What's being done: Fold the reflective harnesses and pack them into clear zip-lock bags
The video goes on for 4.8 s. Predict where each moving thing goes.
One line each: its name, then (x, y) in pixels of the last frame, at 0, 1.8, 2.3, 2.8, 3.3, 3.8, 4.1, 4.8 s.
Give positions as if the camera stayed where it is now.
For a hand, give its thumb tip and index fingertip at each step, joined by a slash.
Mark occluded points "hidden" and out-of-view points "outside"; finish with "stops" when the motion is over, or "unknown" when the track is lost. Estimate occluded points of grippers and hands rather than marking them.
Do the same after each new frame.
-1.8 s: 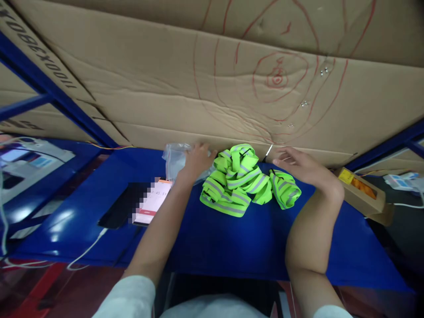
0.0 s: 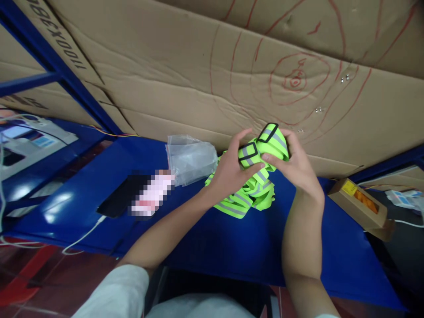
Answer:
neon green reflective harness: (264, 148) (250, 146) (277, 145) (244, 155) (254, 147) (253, 158) (261, 156) (244, 158)
left hand: (268, 165)/(253, 132) (244, 153)/(253, 141) (263, 169)/(247, 115) (238, 153)/(251, 156) (258, 159)/(252, 136) (260, 170)/(260, 119) (257, 169)/(261, 134) (245, 162)/(244, 150)
right hand: (261, 155)/(272, 133) (268, 159)/(263, 130) (265, 147)/(283, 123) (253, 174)/(262, 135) (262, 158)/(279, 134) (253, 168)/(260, 140) (267, 159)/(269, 138) (264, 168)/(246, 145)

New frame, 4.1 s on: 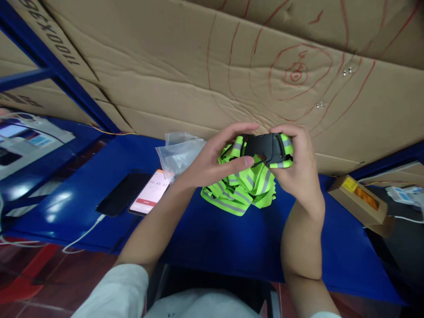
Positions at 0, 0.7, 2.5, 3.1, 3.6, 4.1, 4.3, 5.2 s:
neon green reflective harness: (260, 151) (251, 154) hidden hidden (273, 216) (261, 203) (254, 196) (252, 188)
left hand: (256, 166)/(261, 130) (244, 159)/(243, 147) unknown
right hand: (267, 156)/(269, 134) (264, 165)/(245, 142) unknown

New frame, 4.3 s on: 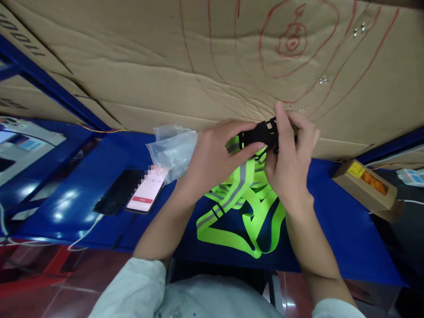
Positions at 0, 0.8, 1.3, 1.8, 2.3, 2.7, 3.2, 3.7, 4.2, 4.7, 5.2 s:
neon green reflective harness: (244, 193) (240, 184) (246, 182) (242, 184) (235, 189) (236, 190) (232, 196) (239, 187) (234, 186) (241, 178) (245, 177)
left hand: (263, 146)/(264, 131) (244, 113)/(248, 106) (274, 144)/(278, 133) (270, 155)/(263, 144) (262, 170)/(262, 161) (264, 184)/(268, 175) (257, 175)/(254, 169) (270, 173)/(263, 176) (261, 178)/(254, 186) (260, 164)/(270, 169) (264, 177)/(270, 172)
right hand: (280, 143)/(272, 102) (264, 153)/(249, 155) (310, 112)/(263, 128) unknown

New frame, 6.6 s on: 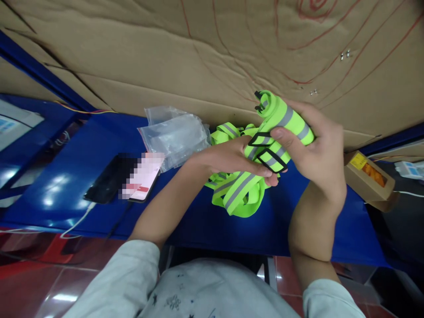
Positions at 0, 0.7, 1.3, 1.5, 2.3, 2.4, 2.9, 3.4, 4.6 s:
neon green reflective harness: (265, 148) (257, 159) (272, 146) (281, 139) (254, 180) (243, 196) (224, 208) (228, 203) (232, 207)
left hand: (279, 178)/(278, 171) (268, 171)/(275, 164) (281, 168)/(282, 157) (288, 180)/(292, 172) (284, 200)/(274, 186) (270, 213)/(263, 201) (237, 208)/(238, 184) (242, 209)/(243, 186) (248, 212)/(246, 200)
right hand: (270, 131)/(273, 105) (275, 113)/(272, 116) (262, 128)/(275, 89) (271, 129)/(292, 85) (242, 161)/(254, 116) (235, 166)/(244, 135) (221, 194)/(227, 167) (231, 178)/(238, 160) (228, 187)/(234, 166)

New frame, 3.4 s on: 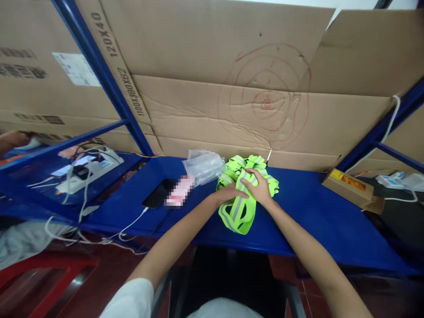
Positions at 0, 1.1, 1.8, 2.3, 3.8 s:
neon green reflective harness: (241, 201) (244, 202) (247, 197) (247, 196) (251, 191)
left hand: (251, 200)/(251, 190) (255, 201)/(254, 201) (252, 210)/(254, 205) (253, 205)/(252, 212) (250, 194)/(248, 183)
right hand: (241, 181)/(245, 171) (240, 188)/(243, 173) (251, 182)/(252, 181) (250, 181)/(250, 181) (254, 182)/(249, 182)

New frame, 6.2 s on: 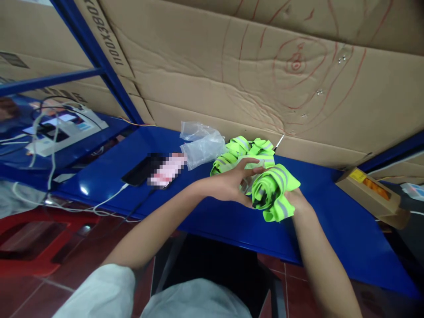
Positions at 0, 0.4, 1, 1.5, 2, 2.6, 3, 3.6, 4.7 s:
neon green reflective harness: (273, 191) (268, 191) (272, 178) (268, 184) (273, 196) (261, 219) (278, 204) (278, 189) (264, 193)
single clear zip-lock bag: (240, 177) (228, 168) (220, 185) (222, 193) (220, 213) (216, 210) (227, 196) (232, 183) (224, 189)
left hand: (252, 207)/(267, 170) (245, 208)/(261, 170) (242, 209)/(253, 167) (243, 211)/(250, 172) (246, 243)/(250, 198) (247, 233)/(242, 189) (254, 215)/(248, 176) (258, 204)/(254, 170) (255, 210)/(263, 181)
right hand: (280, 188)/(267, 170) (266, 192)/(260, 175) (271, 174)/(268, 166) (265, 182)/(262, 173) (276, 193)/(270, 187) (262, 219)/(244, 204) (280, 196)/(264, 190) (274, 188)/(277, 173) (259, 200)/(263, 180)

